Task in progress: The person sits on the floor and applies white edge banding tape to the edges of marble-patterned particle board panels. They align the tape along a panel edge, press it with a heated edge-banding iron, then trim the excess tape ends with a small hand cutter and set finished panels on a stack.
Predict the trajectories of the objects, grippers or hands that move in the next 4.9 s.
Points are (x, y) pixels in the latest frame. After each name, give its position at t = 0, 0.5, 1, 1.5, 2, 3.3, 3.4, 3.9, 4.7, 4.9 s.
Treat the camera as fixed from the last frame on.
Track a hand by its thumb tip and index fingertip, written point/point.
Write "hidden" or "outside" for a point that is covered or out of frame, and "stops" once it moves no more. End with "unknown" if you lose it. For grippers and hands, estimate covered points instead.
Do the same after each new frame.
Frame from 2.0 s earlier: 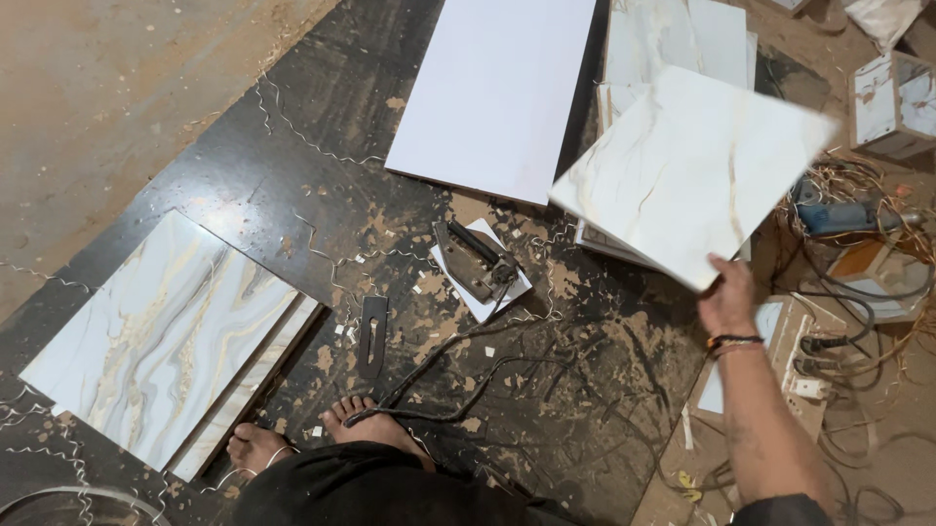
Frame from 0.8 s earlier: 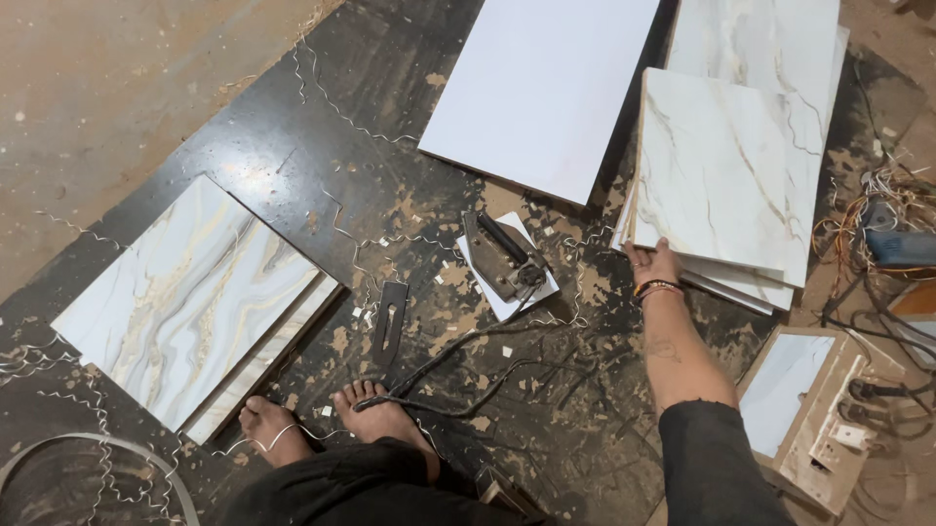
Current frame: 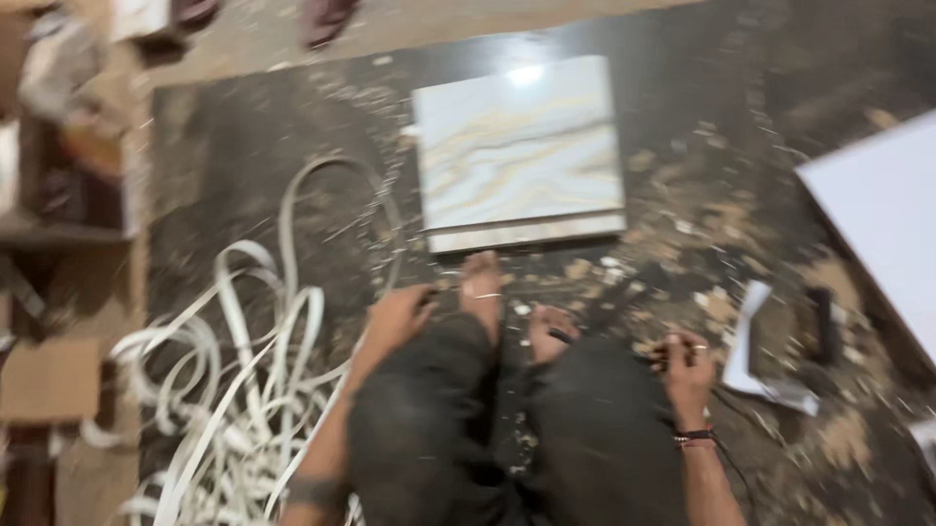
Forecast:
marble panel with grey and gold swirls: (518, 143) (518, 143) (518, 143) (518, 143) (518, 143) (518, 193) (516, 197) (540, 221) (509, 239) (504, 238)
tangled white edge banding tape: (234, 394) (182, 456) (195, 470) (216, 391) (223, 369) (231, 358) (227, 359) (180, 394) (135, 399) (139, 391)
left hand: (436, 302)/(438, 284) (394, 302)/(384, 283) (366, 331)/(362, 323) (446, 326)/(442, 314) (446, 326)/(436, 304) (445, 249)/(446, 265) (451, 265)/(452, 280) (380, 258)/(369, 227) (466, 241)/(446, 215) (470, 239)/(449, 222)
right hand: (675, 328)/(671, 325) (539, 300)/(540, 295) (525, 330)/(525, 299) (496, 304)/(503, 294) (633, 156)/(625, 145) (565, 275)/(586, 212) (548, 286)/(553, 221) (616, 265)/(613, 235) (608, 243)/(635, 188) (534, 256)/(539, 200)

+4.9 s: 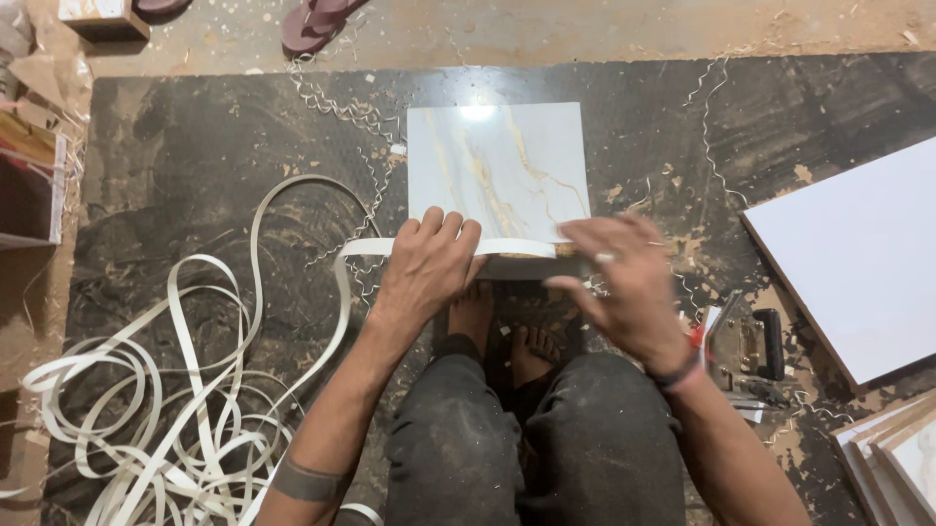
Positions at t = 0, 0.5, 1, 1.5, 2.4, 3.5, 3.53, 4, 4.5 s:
marble panel with grey and gold swirls: (512, 259) (524, 262) (542, 250) (539, 250) (525, 255) (497, 251) (496, 252) (498, 253) (509, 251)
metal iron with black handle: (746, 351) (746, 351) (746, 351) (746, 351) (749, 324) (594, 225) (584, 225) (576, 221) (688, 217)
tangled white edge banding tape: (175, 416) (169, 394) (214, 353) (272, 317) (244, 354) (131, 435) (128, 439) (128, 411) (144, 407)
left hand: (483, 258)/(464, 241) (477, 265)/(454, 239) (504, 252)/(509, 217) (599, 247)/(602, 238) (609, 241)/(603, 237) (471, 237)/(465, 230) (466, 237)/(461, 229) (430, 242)/(431, 233) (431, 242)/(430, 232)
right hand: (553, 277)/(566, 223) (631, 259)/(635, 238) (652, 244)/(652, 223) (723, 243)/(719, 220) (780, 287)/(766, 298) (592, 159)/(616, 162) (583, 159)/(606, 161) (577, 161)/(599, 159) (706, 158)/(723, 161)

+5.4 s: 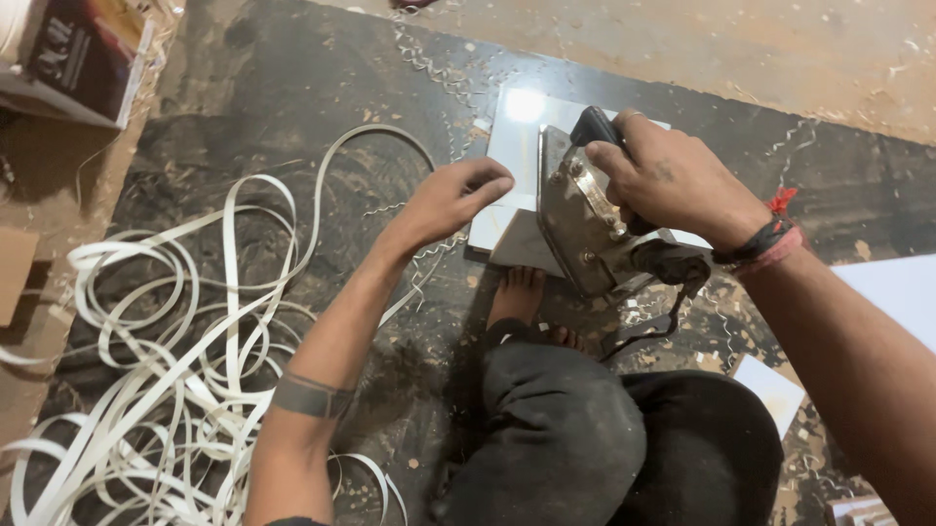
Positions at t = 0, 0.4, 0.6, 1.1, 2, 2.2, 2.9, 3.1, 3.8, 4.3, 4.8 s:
marble panel with grey and gold swirls: (563, 245) (555, 243) (557, 245) (554, 242) (560, 247) (570, 242) (595, 249) (609, 253) (580, 253) (591, 248) (608, 252)
metal iron with black handle: (592, 207) (569, 206) (565, 208) (554, 214) (554, 219) (555, 217) (769, 254) (831, 282) (763, 402) (816, 400) (816, 400)
tangled white edge banding tape: (183, 365) (150, 390) (145, 398) (126, 414) (286, 284) stops
left hand: (509, 185)/(508, 180) (521, 199)/(511, 200) (531, 198)/(519, 199) (528, 190)/(518, 189) (520, 234)/(518, 184) (544, 225)/(538, 206) (528, 236)/(527, 218) (519, 238)/(522, 218) (469, 224)/(471, 204) (515, 230)/(516, 210) (522, 230)/(517, 198)
right hand: (597, 147)/(618, 149) (591, 143)/(615, 152) (590, 141)/(620, 152) (597, 143)/(617, 150) (594, 144)/(617, 151) (591, 145)/(617, 156) (804, 199)/(819, 218) (881, 232)/(881, 250) (777, 374)/(789, 377) (683, 210)/(676, 201) (436, 188)/(439, 146)

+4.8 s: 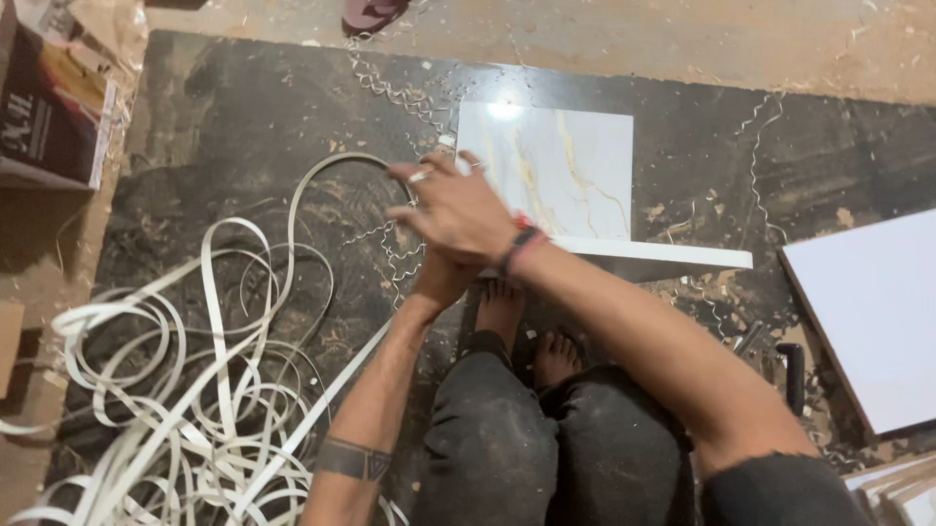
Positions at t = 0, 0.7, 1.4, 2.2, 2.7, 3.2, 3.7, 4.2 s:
left hand: (491, 246)/(483, 214) (483, 239)/(475, 201) (487, 244)/(488, 225) (489, 248)/(488, 230) (491, 249)/(488, 231) (490, 249)/(487, 233) (497, 249)/(494, 231) (494, 250)/(489, 223)
right hand: (396, 217)/(397, 174) (400, 272)/(381, 206) (782, 207)/(738, 183) (729, 253)/(734, 267) (743, 251)/(734, 256) (711, 263)/(709, 262) (667, 211)/(659, 207) (387, 230)/(389, 164)

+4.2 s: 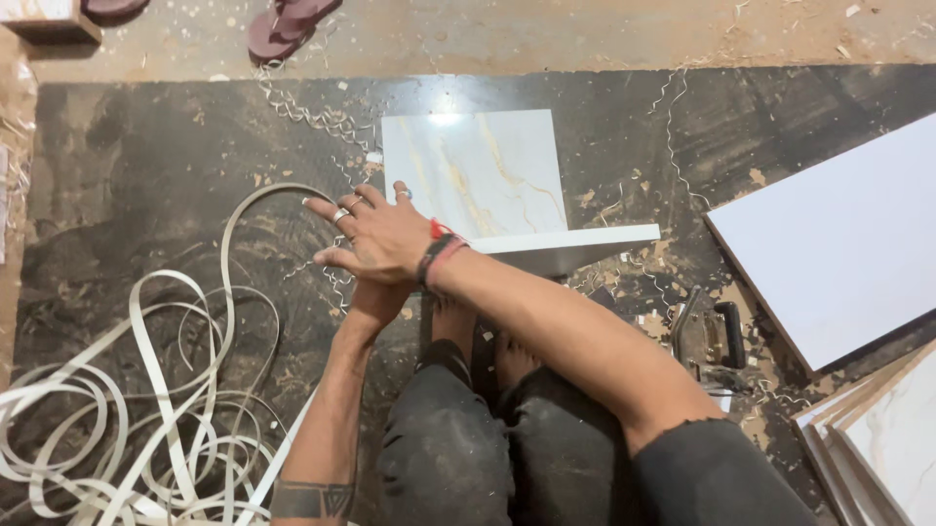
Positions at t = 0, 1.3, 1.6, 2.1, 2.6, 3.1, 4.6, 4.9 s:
marble panel with grey and gold swirls: (515, 251) (499, 299) (483, 239) (416, 244) (425, 259) (412, 257) (439, 271) (430, 271)
flat dark slotted cutter blade: (588, 312) (588, 312) (588, 312) (588, 312) (586, 308) (559, 322) hidden (586, 296)
left hand: (430, 261)/(421, 235) (576, 322)/(561, 317) (547, 331)/(543, 309) (453, 184)/(397, 159) (437, 211)/(396, 200) (405, 202)/(366, 198) (462, 243)/(420, 235) (431, 245)/(391, 242)
right hand: (315, 260)/(308, 193) (604, 315)/(557, 309) (567, 296)/(549, 300) (510, 303)/(520, 312) (572, 289)/(625, 295) (564, 283)/(556, 276) unknown

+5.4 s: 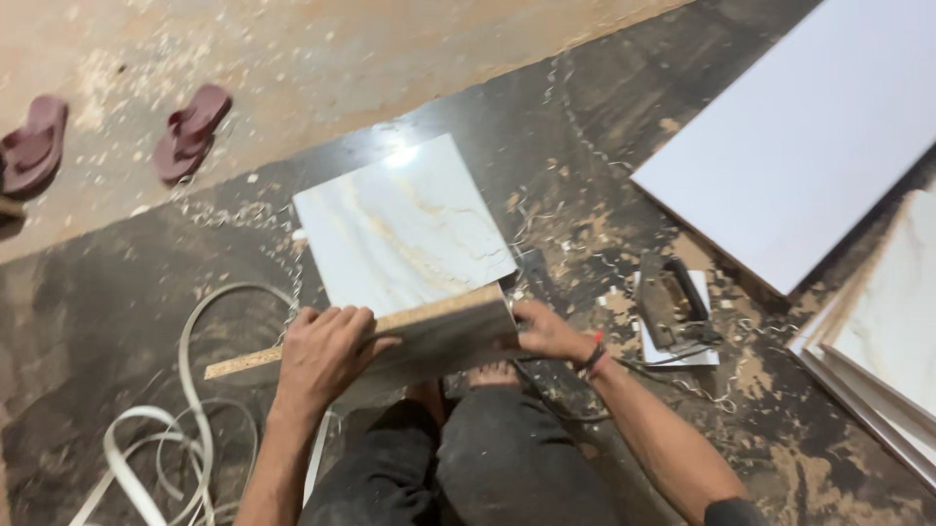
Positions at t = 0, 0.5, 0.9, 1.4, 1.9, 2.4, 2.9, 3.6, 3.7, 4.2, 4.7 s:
marble panel with grey and gold swirls: (388, 343) (680, 311) outside outside outside (828, 348) hidden hidden hidden hidden hidden
curly white tape trimmings: hidden hidden (323, 282) (323, 282) (323, 282) (323, 282) (323, 282) (299, 362) (303, 367) (209, 356) (138, 258)
left hand: (397, 343)/(359, 332) (417, 345)/(417, 303) (381, 358)/(382, 329) (382, 353)/(377, 331) (374, 359)/(368, 341) (400, 385)/(400, 365) (338, 368)/(326, 339) (340, 398)/(331, 379) (335, 407)/(331, 399) (214, 358)/(210, 355) (327, 397)/(311, 386)
right hand: (495, 342)/(483, 317) (783, 403)/(779, 382) outside (845, 382)/(890, 396) (814, 354)/(847, 314) (706, 312)/(719, 296) (488, 290)/(493, 250) (487, 298)/(500, 262) (487, 309)/(494, 281) (482, 312)/(493, 305) (474, 302)/(481, 290)

